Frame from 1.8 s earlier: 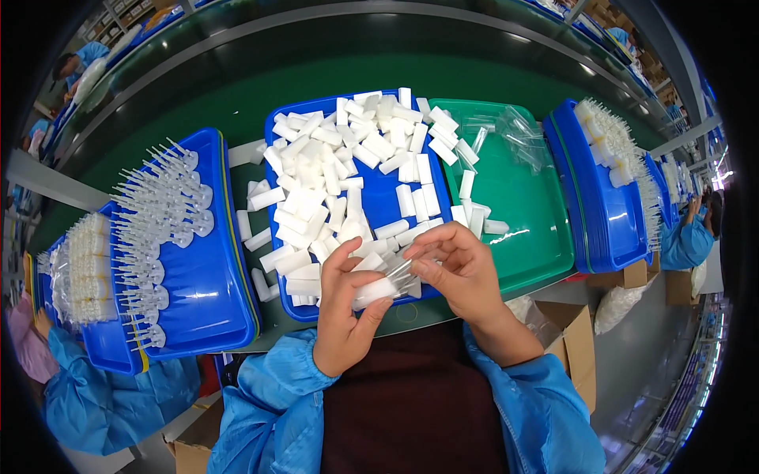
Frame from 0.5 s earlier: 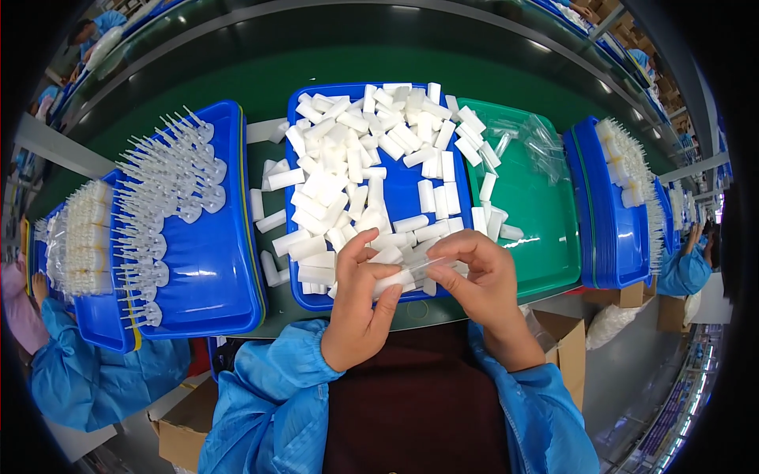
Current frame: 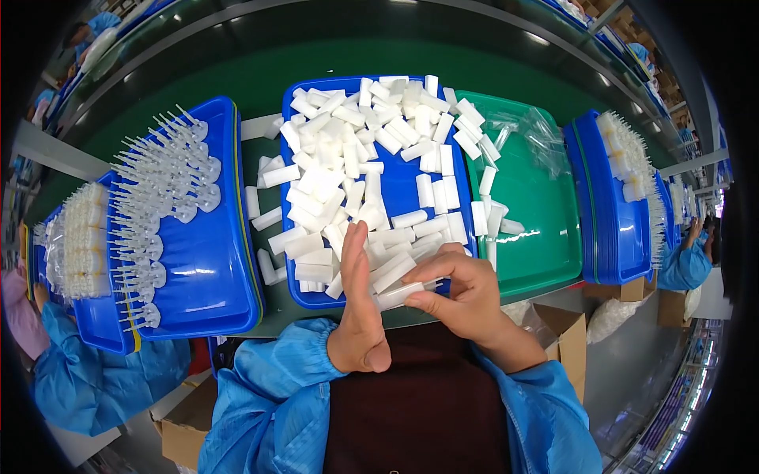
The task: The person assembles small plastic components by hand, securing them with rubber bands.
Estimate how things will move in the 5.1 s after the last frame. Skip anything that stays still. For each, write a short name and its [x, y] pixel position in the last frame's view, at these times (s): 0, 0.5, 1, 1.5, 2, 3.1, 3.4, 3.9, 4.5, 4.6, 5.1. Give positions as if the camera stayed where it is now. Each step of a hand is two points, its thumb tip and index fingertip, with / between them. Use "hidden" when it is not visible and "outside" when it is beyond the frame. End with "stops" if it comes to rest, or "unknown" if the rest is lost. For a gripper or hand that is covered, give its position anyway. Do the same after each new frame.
round plastic holder with white wedge inserts: [393, 282] [395, 286] [401, 304] [373, 292] [378, 288] [386, 285] [389, 282] [390, 282] [382, 282] [382, 282] [391, 278]
clear plastic divider: hidden hidden hidden hidden [527, 187] [457, 243] [435, 255] [428, 264] [412, 276] [411, 276] [430, 268]
left hand: [391, 365]/[365, 240] [384, 333]/[360, 233] [406, 312]/[411, 287] [382, 303]/[383, 280] [387, 297]/[386, 275] [399, 296]/[398, 273] [401, 293]/[400, 270] [402, 294]/[399, 270] [394, 285]/[392, 271] [394, 284]/[392, 273] [403, 289]/[396, 267]
right hand: [409, 299]/[414, 280] [409, 318]/[421, 304] [432, 319]/[433, 311] [543, 170]/[549, 157] [530, 195]/[525, 178] [457, 253]/[455, 224] [448, 261]/[450, 232] [437, 268]/[439, 250] [432, 279]/[435, 258] stops

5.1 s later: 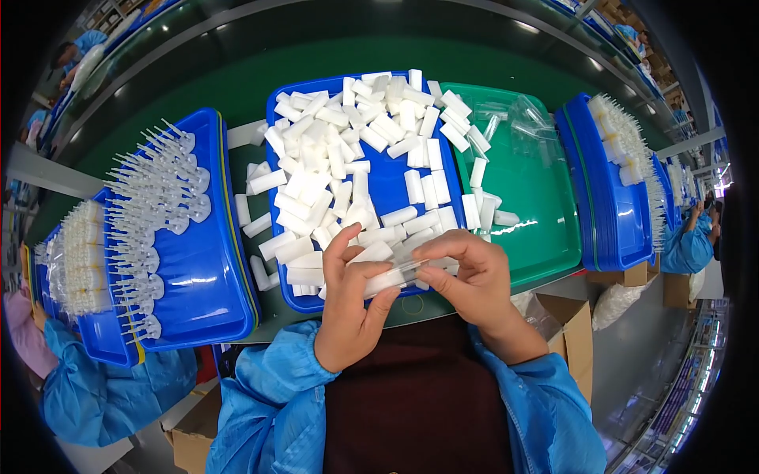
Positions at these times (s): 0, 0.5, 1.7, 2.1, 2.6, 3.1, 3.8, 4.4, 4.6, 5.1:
round plastic holder with white wedge inserts: [382, 278] [386, 279] [384, 286] [401, 287] [389, 298] [378, 298] [388, 286] [383, 277] stops
clear plastic divider: [421, 265] [434, 272] [392, 300] hidden hidden hidden hidden hidden hidden hidden
clear plastic divider: hidden hidden hidden hidden hidden hidden [481, 225] [431, 251] [447, 237] [418, 261]
left hand: [395, 289]/[386, 267] [404, 306]/[380, 252] [369, 380]/[345, 256] [401, 318]/[393, 266] [396, 311]/[396, 290] [390, 307]/[384, 287] [400, 297]/[397, 273] [396, 290]/[393, 265] stops
right hand: [421, 273]/[423, 257] [432, 281]/[427, 262] [404, 308]/[405, 296] [425, 313]/[424, 308] [484, 240]/[484, 233] [505, 143]/[496, 133] [477, 241]/[483, 221] [435, 264]/[440, 227] [456, 246]/[465, 218] [431, 269]/[434, 245]

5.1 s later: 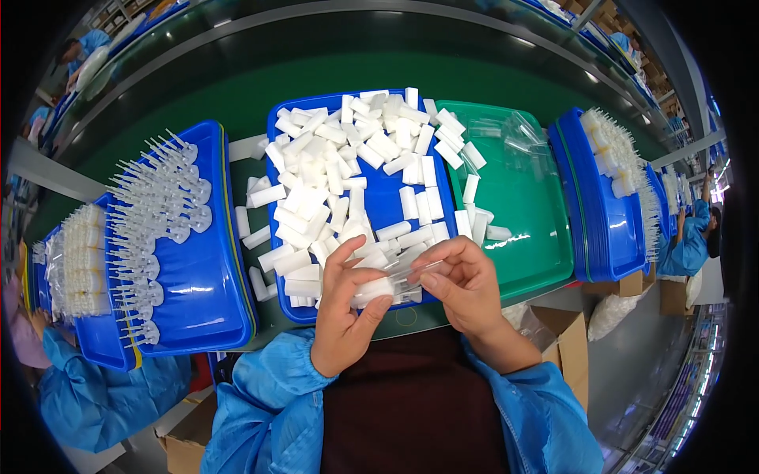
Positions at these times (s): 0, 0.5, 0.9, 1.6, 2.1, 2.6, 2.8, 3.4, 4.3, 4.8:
round plastic holder with white wedge inserts: [375, 288] [372, 289] [375, 288] [384, 289] [380, 289] [383, 308] [384, 307] [380, 309] [379, 299] [379, 292]
clear plastic divider: [412, 274] [401, 280] [403, 277] [396, 296] [388, 305] hidden hidden hidden hidden hidden
clear plastic divider: hidden hidden hidden hidden hidden hidden hidden hidden [460, 227] [416, 263]
left hand: [389, 301]/[385, 277] [384, 291]/[381, 279] [384, 290]/[384, 280] [370, 369]/[358, 249] [345, 305]/[347, 241] [394, 318]/[392, 295] [394, 316]/[392, 295] [391, 318]/[389, 295] [392, 309]/[388, 283] [388, 303]/[385, 279]
right hand: [423, 282]/[427, 259] [421, 286]/[429, 263] [423, 282]/[427, 260] [402, 306]/[406, 286] [400, 315]/[406, 302] [466, 240]/[464, 234] [502, 144]/[500, 134] [488, 160]/[487, 143] [465, 235]/[464, 212] [423, 273]/[422, 234]

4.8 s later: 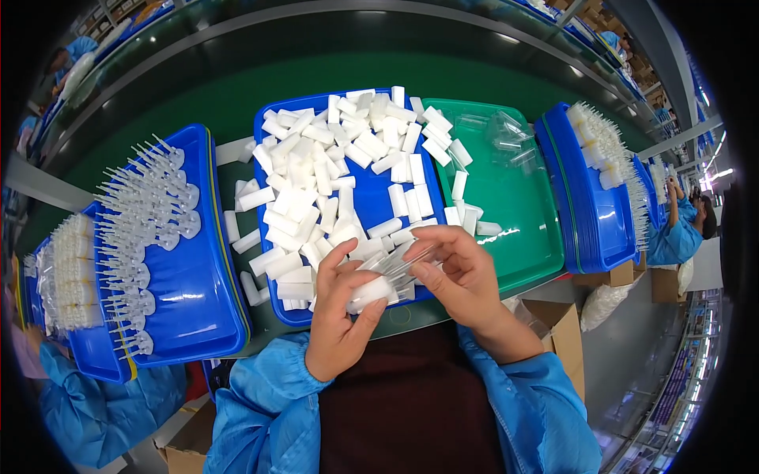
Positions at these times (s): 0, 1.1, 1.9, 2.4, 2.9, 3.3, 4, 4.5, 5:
round plastic holder with white wedge inserts: [372, 292] [364, 296] [373, 292] [373, 293] [377, 298] [389, 303] [347, 330] [322, 314] [328, 295]
clear plastic divider: [409, 261] [392, 284] [398, 277] [419, 283] [389, 309] [398, 316] hidden hidden hidden
yellow rubber band: hidden hidden hidden hidden hidden hidden hidden [371, 208] [376, 274]
left hand: [382, 302]/[379, 278] [376, 296]/[375, 286] [386, 299]/[378, 282] [394, 313]/[366, 264] [379, 326]/[349, 272] [397, 343]/[363, 277] [384, 357]/[376, 310] [362, 321]/[339, 287] [366, 304]/[350, 279]
right hand: [416, 270]/[414, 232] [410, 289]/[414, 266] [410, 279]/[410, 254] [414, 295]/[411, 274] [397, 317]/[394, 300] [410, 323]/[408, 303] [380, 223]/[376, 209] [388, 212]/[392, 211] [399, 284]/[385, 269]

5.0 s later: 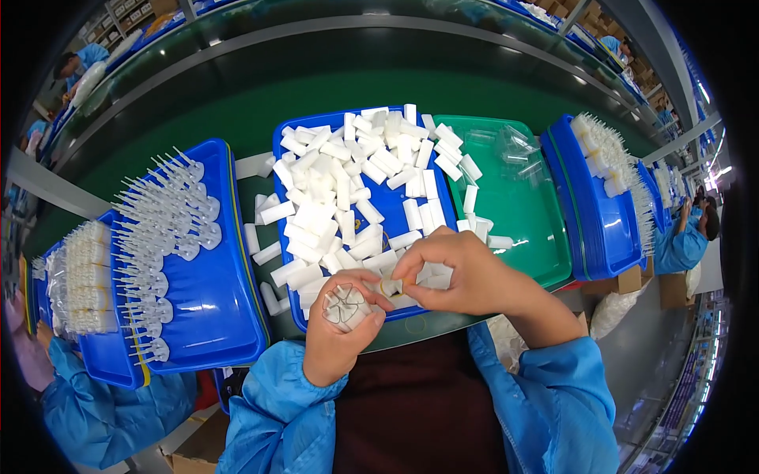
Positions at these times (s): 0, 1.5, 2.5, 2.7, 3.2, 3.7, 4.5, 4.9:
round plastic holder with white wedge inserts: [346, 307] [372, 369] [396, 345] [415, 324] [424, 307] [424, 302] [405, 289] [409, 289]
yellow rubber band: [393, 286] [438, 339] [424, 331] [425, 325] [428, 309] [431, 295] [404, 281] [409, 281]
left hand: [383, 314]/[367, 291] [383, 418]/[400, 395] [418, 330]/[364, 291] [419, 324]/[412, 290] [417, 316]/[423, 275] [428, 319]/[422, 272] [400, 300]/[395, 258] [406, 302]/[397, 258]
right hand: [414, 295]/[401, 281] [536, 302]/[520, 317] [470, 319]/[444, 286] [447, 353]/[421, 287] [418, 327]/[419, 293] [439, 283]/[428, 264] [397, 320]/[396, 257] [402, 315]/[399, 259]

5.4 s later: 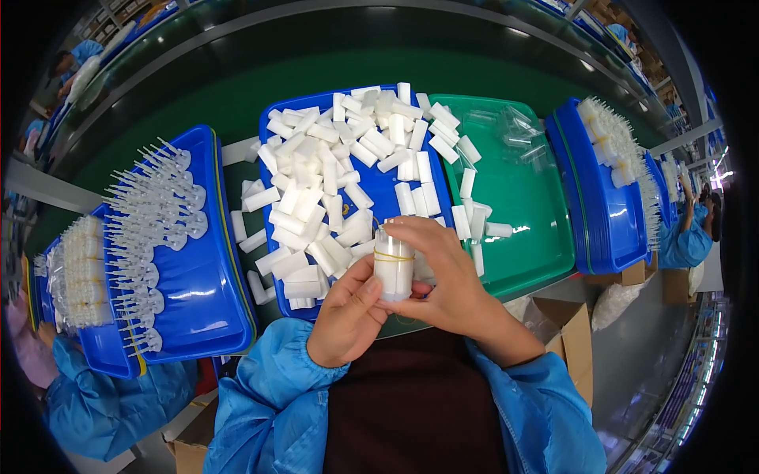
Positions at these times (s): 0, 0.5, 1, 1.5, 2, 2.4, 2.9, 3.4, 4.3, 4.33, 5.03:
left hand: [376, 278]/[400, 253] [373, 273]/[401, 252] [375, 269]/[390, 240] [369, 278]/[395, 248] [384, 287]/[394, 250] [371, 282]/[395, 247] [375, 278]/[402, 252] [364, 277]/[393, 245] [354, 270]/[394, 250] [353, 269]/[394, 250] [355, 268]/[407, 260]
right hand: [386, 299]/[390, 228] [386, 298]/[387, 231] [387, 298]/[390, 230] [386, 302]/[393, 226] [390, 299]/[394, 232] [388, 303]/[396, 225] [395, 298]/[394, 240] [387, 303]/[395, 227] [386, 308]/[394, 238] [386, 307]/[394, 239] [391, 308]/[416, 218]

